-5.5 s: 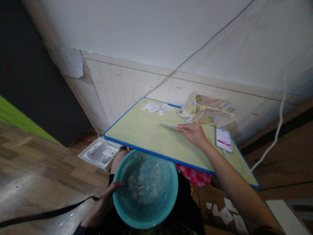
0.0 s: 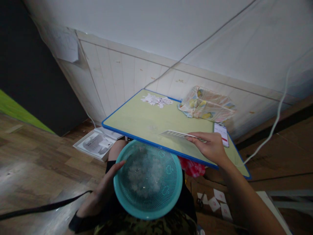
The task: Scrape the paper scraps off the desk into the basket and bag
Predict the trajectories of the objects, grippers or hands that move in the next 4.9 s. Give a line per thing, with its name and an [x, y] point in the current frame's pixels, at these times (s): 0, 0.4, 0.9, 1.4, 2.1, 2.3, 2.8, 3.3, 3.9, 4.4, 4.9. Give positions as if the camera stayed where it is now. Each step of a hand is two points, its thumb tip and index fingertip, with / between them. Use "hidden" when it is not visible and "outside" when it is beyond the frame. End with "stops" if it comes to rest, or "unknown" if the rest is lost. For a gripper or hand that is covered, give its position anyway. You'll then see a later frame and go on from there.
teal plastic basket: [148, 179] [147, 177] [145, 176] [146, 176] [146, 176] [146, 177] [146, 177] [145, 176] [143, 176] stops
white slotted scraper card: [181, 136] [174, 143] [176, 123] [178, 133] [172, 136] [180, 135] [176, 139] [177, 129] [172, 131] [167, 139] [165, 133]
left hand: [126, 162]/[133, 161] [126, 160]/[133, 160] [123, 160]/[127, 160] [125, 162]/[130, 160] [124, 161]/[131, 160] [123, 160]/[131, 160] [125, 160]/[133, 159] [123, 161]/[129, 159] [120, 161]/[127, 159] [118, 158]/[125, 158] [118, 161]/[124, 157]
right hand: [189, 139]/[185, 138] [185, 144]/[180, 143] [184, 126]/[181, 124] [187, 135]/[184, 133] [183, 137]/[180, 136] [189, 137]/[186, 135] [187, 141]/[183, 139] [184, 132]/[182, 130] [180, 132]/[177, 130] [178, 139]/[174, 138] [174, 135]/[171, 134]

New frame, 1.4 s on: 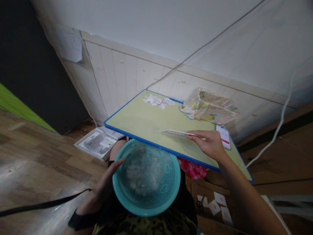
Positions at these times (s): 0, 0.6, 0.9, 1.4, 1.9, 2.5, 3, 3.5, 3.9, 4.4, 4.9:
white slotted scraper card: [180, 134] [174, 137] [181, 136] [177, 140] [179, 130] [173, 132] [169, 140] [167, 133] [170, 137] [172, 131] [164, 129]
left hand: [125, 162]/[131, 160] [125, 161]/[131, 160] [124, 159]/[132, 160] [126, 160]/[133, 159] [124, 161]/[130, 159] [121, 161]/[127, 159] [119, 157]/[126, 158] [119, 160]/[125, 157] [119, 158]/[127, 156] [118, 159]/[124, 159] [120, 159]/[128, 158]
right hand: [189, 137]/[186, 135] [185, 138]/[181, 137] [191, 138]/[188, 137] [188, 142]/[185, 141] [186, 133]/[183, 131] [182, 133]/[179, 131] [179, 140]/[176, 138] [176, 136]/[173, 134] [179, 136]/[177, 134] [181, 132]/[178, 130] [173, 130]/[170, 128]

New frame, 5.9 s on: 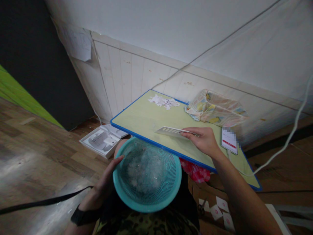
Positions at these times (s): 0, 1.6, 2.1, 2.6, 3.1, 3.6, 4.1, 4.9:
teal plastic basket: [147, 174] [141, 170] [144, 173] [147, 176] [148, 178] [148, 178] [148, 179] [148, 176]
white slotted scraper card: [175, 133] [174, 124] [177, 124] [179, 128] [178, 126] [183, 128] [181, 128] [181, 129]
left hand: [126, 157]/[133, 157] [119, 156]/[126, 153] unknown
right hand: [184, 134]/[181, 132] [181, 124]/[180, 121] [185, 118]/[184, 114] [185, 121]/[183, 117] [184, 118]/[183, 114] [188, 120]/[186, 117] [186, 121]/[184, 118] [187, 124]/[185, 121]

